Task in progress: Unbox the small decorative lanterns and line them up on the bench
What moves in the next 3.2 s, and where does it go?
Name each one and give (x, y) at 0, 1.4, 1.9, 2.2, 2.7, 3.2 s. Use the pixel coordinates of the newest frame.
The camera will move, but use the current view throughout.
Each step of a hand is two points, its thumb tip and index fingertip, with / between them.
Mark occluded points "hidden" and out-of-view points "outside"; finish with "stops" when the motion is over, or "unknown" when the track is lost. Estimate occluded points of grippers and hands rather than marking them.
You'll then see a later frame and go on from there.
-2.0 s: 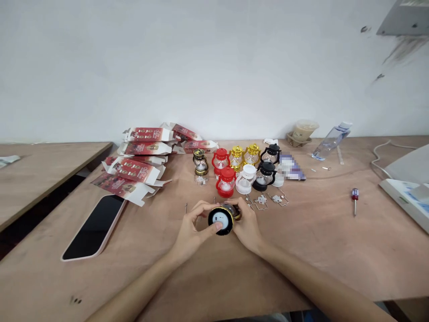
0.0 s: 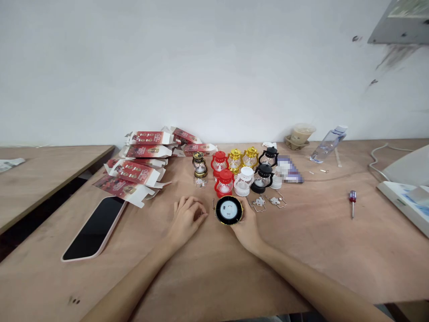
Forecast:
left hand: (205, 212)/(205, 214) (230, 196)/(227, 200) (230, 193)/(229, 196) (230, 194)/(228, 196) (230, 196)/(228, 199) (225, 195)/(218, 200)

